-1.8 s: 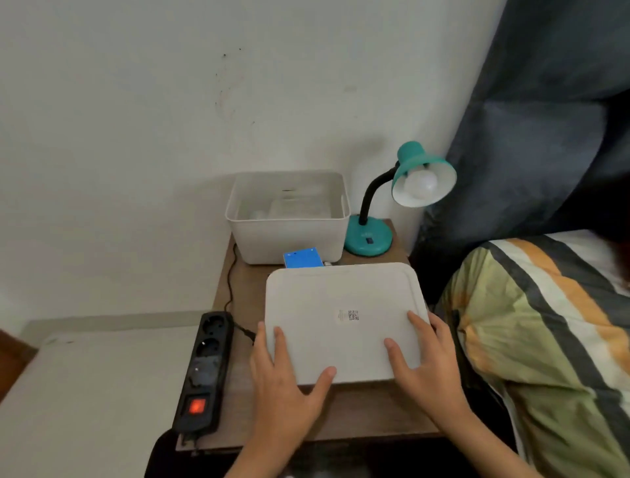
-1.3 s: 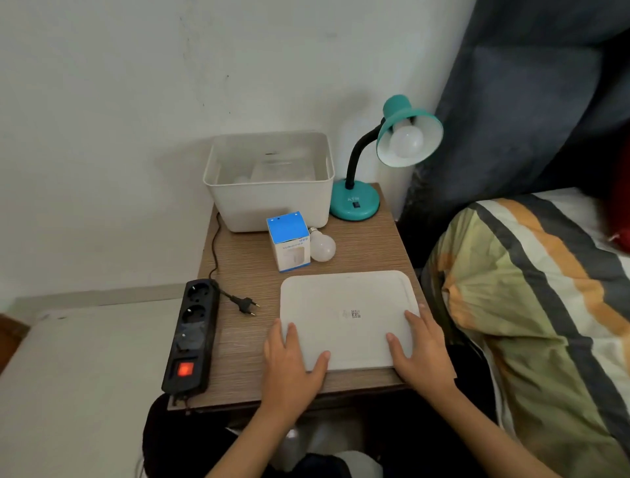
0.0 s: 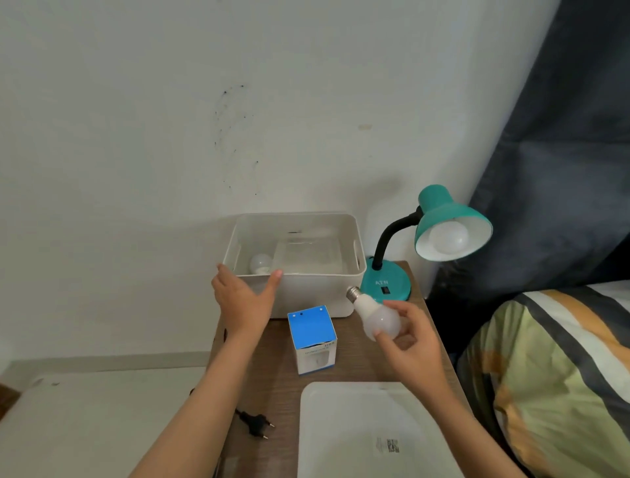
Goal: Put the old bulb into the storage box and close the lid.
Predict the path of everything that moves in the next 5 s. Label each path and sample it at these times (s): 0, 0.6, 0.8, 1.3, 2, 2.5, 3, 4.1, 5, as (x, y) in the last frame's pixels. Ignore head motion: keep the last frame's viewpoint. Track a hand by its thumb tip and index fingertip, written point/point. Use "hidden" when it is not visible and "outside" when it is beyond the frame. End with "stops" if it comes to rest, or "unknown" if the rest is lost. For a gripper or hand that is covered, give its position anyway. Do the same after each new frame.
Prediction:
white storage box lid: (382, 443) (382, 443) (382, 443) (382, 443) (388, 469) (385, 389) (303, 250) (296, 243) (296, 245)
white light bulb: (377, 317) (312, 236) (311, 234) (316, 236) (316, 236) (316, 236) hidden hidden hidden
left hand: (280, 270)/(217, 262) (280, 269)/(217, 261) (279, 269)/(217, 261) (281, 270)/(213, 262) outside/(320, 453) (324, 417)/(296, 376) (256, 272)/(238, 254) (256, 255)/(247, 231) (240, 375)/(226, 340)
right hand: (373, 332)/(383, 305) (316, 244)/(315, 223) (321, 238)/(321, 216) (346, 271)/(352, 244) (434, 469)/(452, 428) (435, 411)/(449, 362) (337, 267)/(352, 242) (314, 248)/(333, 221) (270, 386)/(268, 375)

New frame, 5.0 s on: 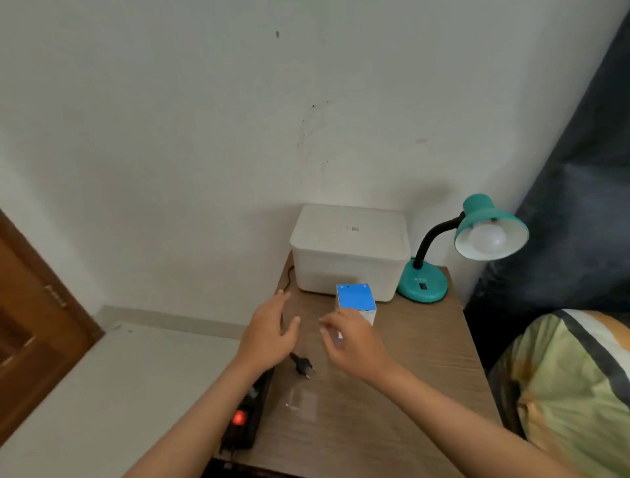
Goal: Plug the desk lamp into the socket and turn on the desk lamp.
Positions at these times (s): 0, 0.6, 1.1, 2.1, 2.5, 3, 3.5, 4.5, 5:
black lamp plug: (303, 367) (298, 359) (272, 339) (267, 338) (269, 339) (263, 337) stops
left hand: (297, 318)/(289, 292) (269, 375)/(248, 350) (269, 376)/(250, 350) (270, 374)/(257, 352) (269, 374)/(253, 350) (269, 377)/(249, 350) (301, 371)/(284, 349) (428, 353)/(416, 325) (430, 353)/(417, 325)
right hand: (321, 328)/(319, 323) (287, 355)/(291, 355) (266, 337)/(269, 335) (257, 339)/(265, 342) (262, 342)/(265, 342) (258, 342)/(266, 335) (328, 366)/(329, 374) (421, 292)/(430, 279) (420, 296)/(422, 288)

